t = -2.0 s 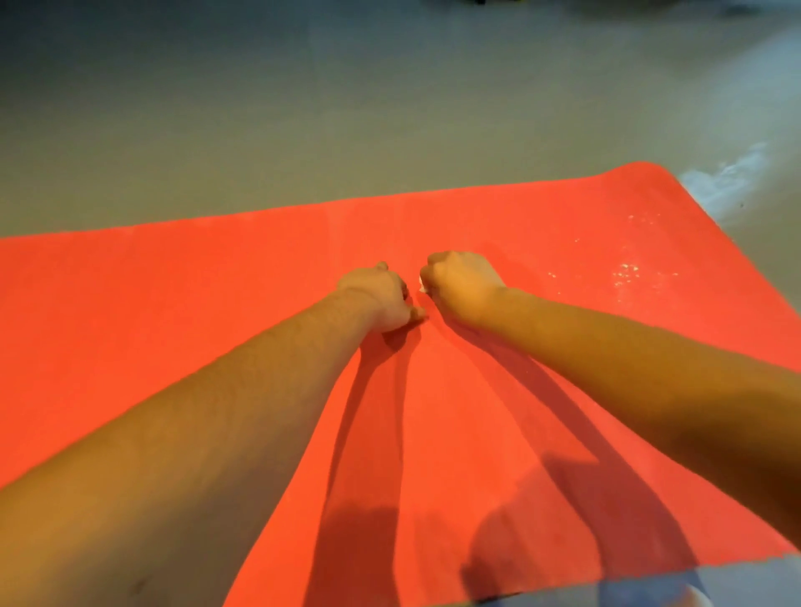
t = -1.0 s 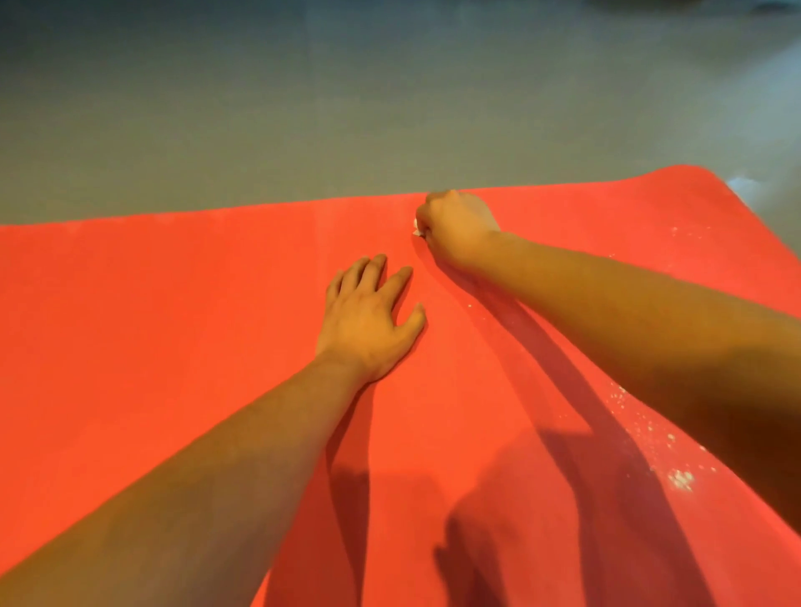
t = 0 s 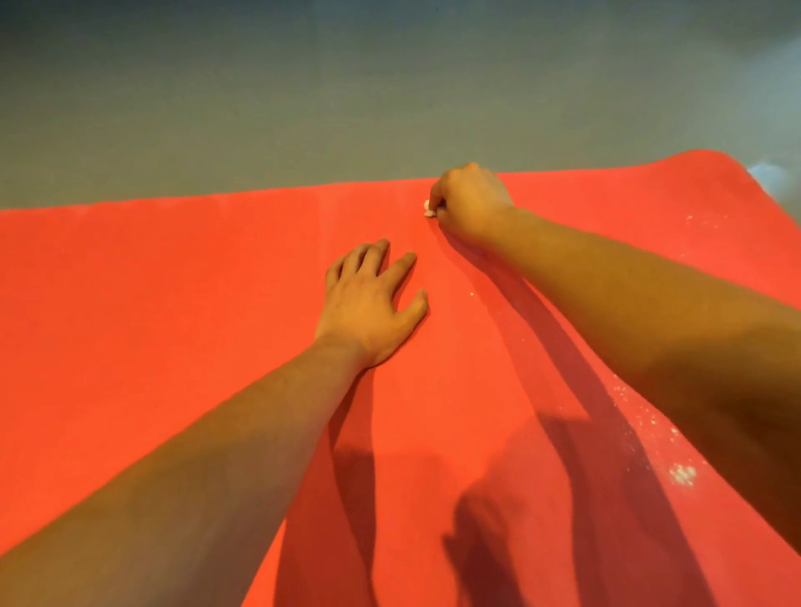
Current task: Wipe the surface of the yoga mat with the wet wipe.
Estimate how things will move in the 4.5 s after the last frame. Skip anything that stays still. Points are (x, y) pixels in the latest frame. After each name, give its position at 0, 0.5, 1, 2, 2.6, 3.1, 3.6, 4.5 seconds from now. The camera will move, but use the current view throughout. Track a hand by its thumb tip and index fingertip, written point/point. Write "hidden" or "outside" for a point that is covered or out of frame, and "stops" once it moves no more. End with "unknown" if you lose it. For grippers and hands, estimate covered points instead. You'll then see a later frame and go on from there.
white wet wipe: (429, 209) (451, 316) (444, 292) (490, 527) outside outside outside outside
red yoga mat: (363, 407) (363, 407) (363, 407) (363, 407) (363, 407) (363, 407) (247, 398) (267, 428)
left hand: (421, 293)/(409, 255) (419, 293)/(407, 258) (418, 299)/(409, 273) (423, 425)/(420, 370) outside/(430, 524) outside outside outside
right hand: (442, 216)/(434, 212) (468, 331)/(462, 330) (462, 304)/(451, 302) (519, 545)/(512, 543) outside outside outside outside

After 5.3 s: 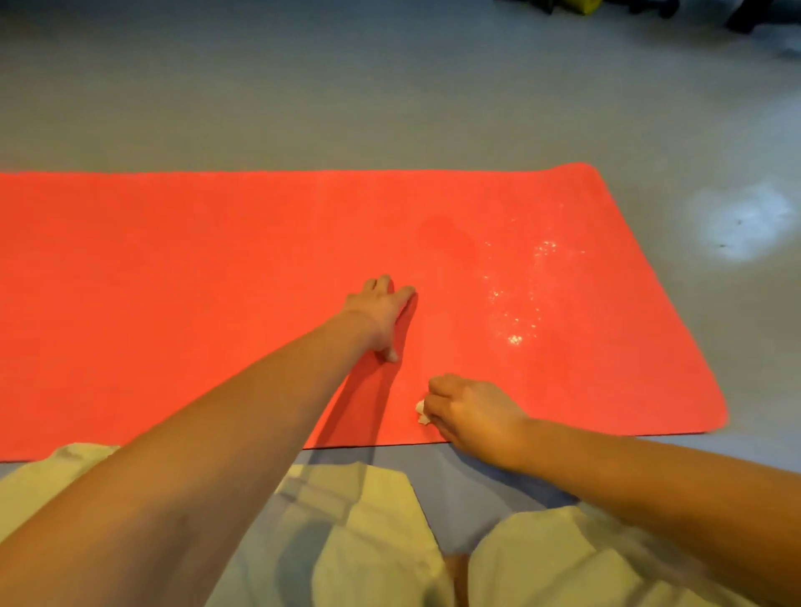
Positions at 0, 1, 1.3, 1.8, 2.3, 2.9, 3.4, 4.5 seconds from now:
white wet wipe: (422, 412) (407, 260) (408, 266) (410, 209) (408, 217) (414, 196) (416, 194) (423, 243)
left hand: (395, 367)/(407, 293) (395, 334)/(391, 268) (395, 260)/(393, 258) (395, 268)/(391, 244) (397, 253)/(390, 243) (412, 249)/(403, 225) (410, 248)/(401, 226) (406, 251)/(402, 234)
right hand: (442, 423)/(437, 421) (417, 263)/(410, 262) (420, 270)/(417, 271) (421, 212)/(416, 210) (418, 219)/(412, 221) (427, 197)/(419, 199) (427, 197)/(421, 198) (433, 246)/(426, 249)

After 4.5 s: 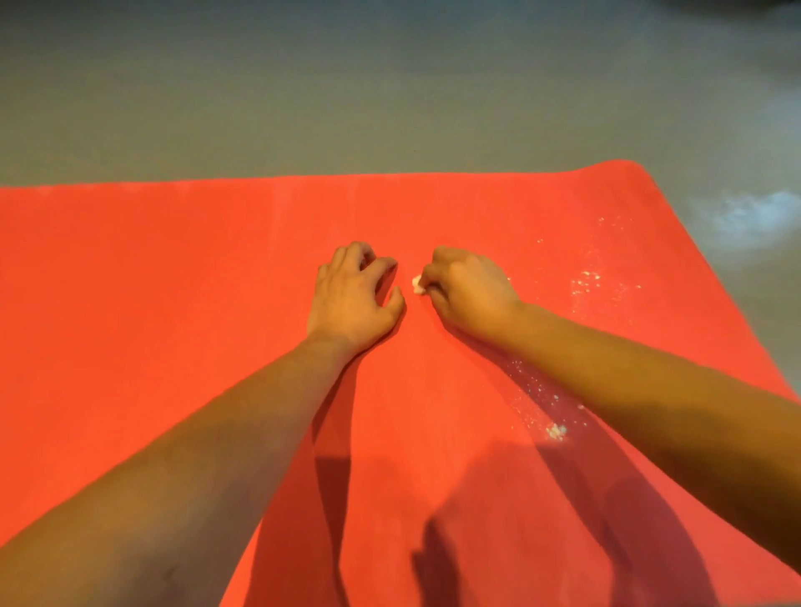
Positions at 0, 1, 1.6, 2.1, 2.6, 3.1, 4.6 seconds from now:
white wet wipe: (418, 284) (422, 340) (439, 409) (461, 527) (483, 575) (533, 591) (415, 604)
red yoga mat: (338, 388) (338, 388) (338, 388) (338, 388) (338, 388) (236, 361) (313, 385)
left hand: (396, 293)/(389, 267) (395, 302)/(389, 290) (412, 430)/(403, 391) (423, 515)/(413, 461) outside/(434, 541) outside/(453, 557) (371, 566)/(383, 481)
right hand: (433, 289)/(423, 291) (438, 346)/(428, 348) (460, 415)/(446, 410) (478, 536)/(474, 532) (508, 581)/(493, 577) outside/(525, 569) (438, 604)/(430, 602)

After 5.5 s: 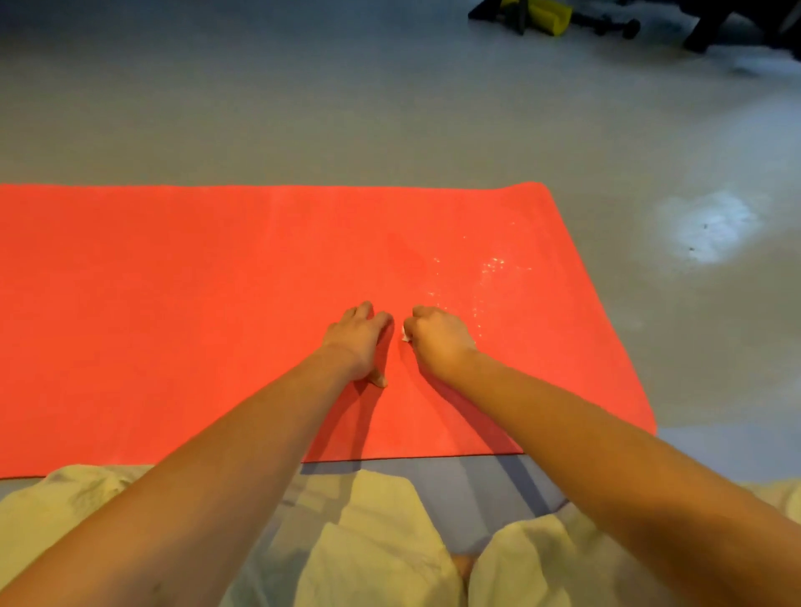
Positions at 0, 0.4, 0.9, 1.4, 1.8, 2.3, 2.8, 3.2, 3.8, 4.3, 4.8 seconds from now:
white wet wipe: (405, 334) (406, 349) (407, 260) (408, 206) (408, 216) (409, 204) (412, 194) (416, 264) (416, 276) (418, 263) (420, 278)
left hand: (383, 393)/(385, 320) (398, 317)/(389, 313) (391, 311)/(387, 301) (398, 299)/(394, 275) (401, 289)/(396, 270) (403, 288)/(399, 266) (403, 287)/(397, 265) (403, 288)/(395, 269) (395, 288)/(394, 270) stops
right hand: (418, 339)/(411, 338) (417, 356)/(413, 355) (417, 264)/(412, 262) (416, 209)/(413, 207) (419, 221)/(413, 221) (422, 206)/(416, 206) (422, 199)/(419, 199) (429, 272)/(425, 273) (429, 283)/(423, 286) (431, 270)/(423, 271) (431, 282)/(423, 285)

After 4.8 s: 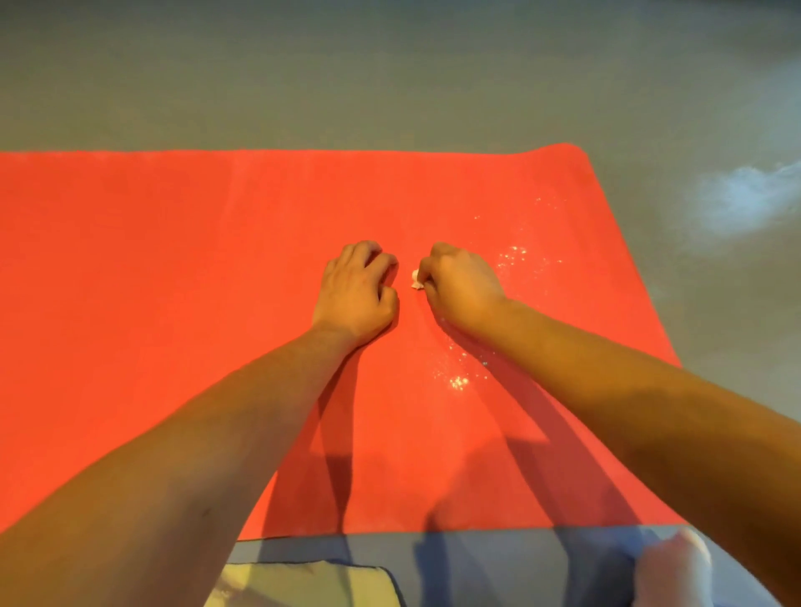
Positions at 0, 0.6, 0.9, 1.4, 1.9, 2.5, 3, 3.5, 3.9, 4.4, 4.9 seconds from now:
white wet wipe: (417, 279) (423, 352) (418, 383) (427, 423) (429, 444) (431, 373) (436, 371) (439, 374) (430, 275) (429, 278) (433, 326)
left hand: (383, 292)/(391, 270) (395, 326)/(395, 293) (393, 387)/(393, 341) (409, 490)/(399, 367) (409, 484)/(413, 377) (407, 447)/(406, 349) (405, 421)/(409, 305) (407, 382)/(412, 288) (414, 342)/(412, 282) (410, 338)/(402, 268) (412, 278)/(407, 272)
right hand: (431, 285)/(421, 288) (437, 360)/(426, 358) (433, 389)/(424, 386) (431, 432)/(429, 426) (448, 442)/(439, 439) (449, 379)/(439, 374) (450, 378)/(444, 377) (456, 383)/(447, 382) (448, 287)/(438, 281) (443, 287)/(432, 285) (451, 339)/(444, 340)

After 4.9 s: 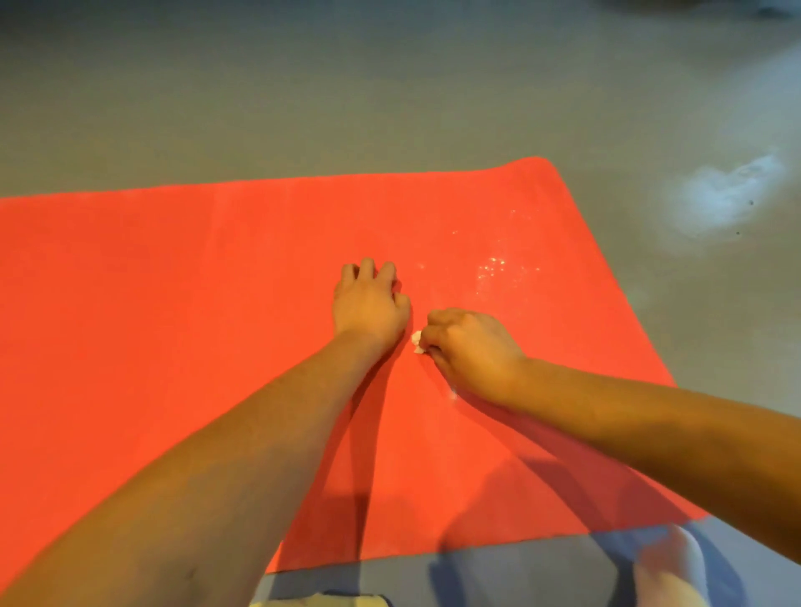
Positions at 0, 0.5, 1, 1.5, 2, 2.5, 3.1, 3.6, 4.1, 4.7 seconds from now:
white wet wipe: (418, 342) (404, 214) (408, 228) (412, 189) (413, 174) (424, 269) (427, 278) (430, 276) (452, 417) (452, 459)
left hand: (395, 296)/(390, 290) (394, 268)/(389, 252) (401, 261)/(398, 245) (405, 260)/(399, 242) (407, 260)/(407, 242) (402, 262)/(406, 248) (401, 261)/(401, 258) (412, 299)/(410, 294) (427, 396)/(418, 360) (427, 469)/(420, 374)
right hand: (437, 353)/(430, 356) (416, 221)/(408, 219) (420, 234)/(410, 236) (423, 194)/(419, 193) (421, 178)/(419, 174) (442, 275)/(432, 280) (447, 285)/(431, 288) (445, 283)/(434, 281) (469, 423)/(458, 423) (463, 461)/(461, 450)

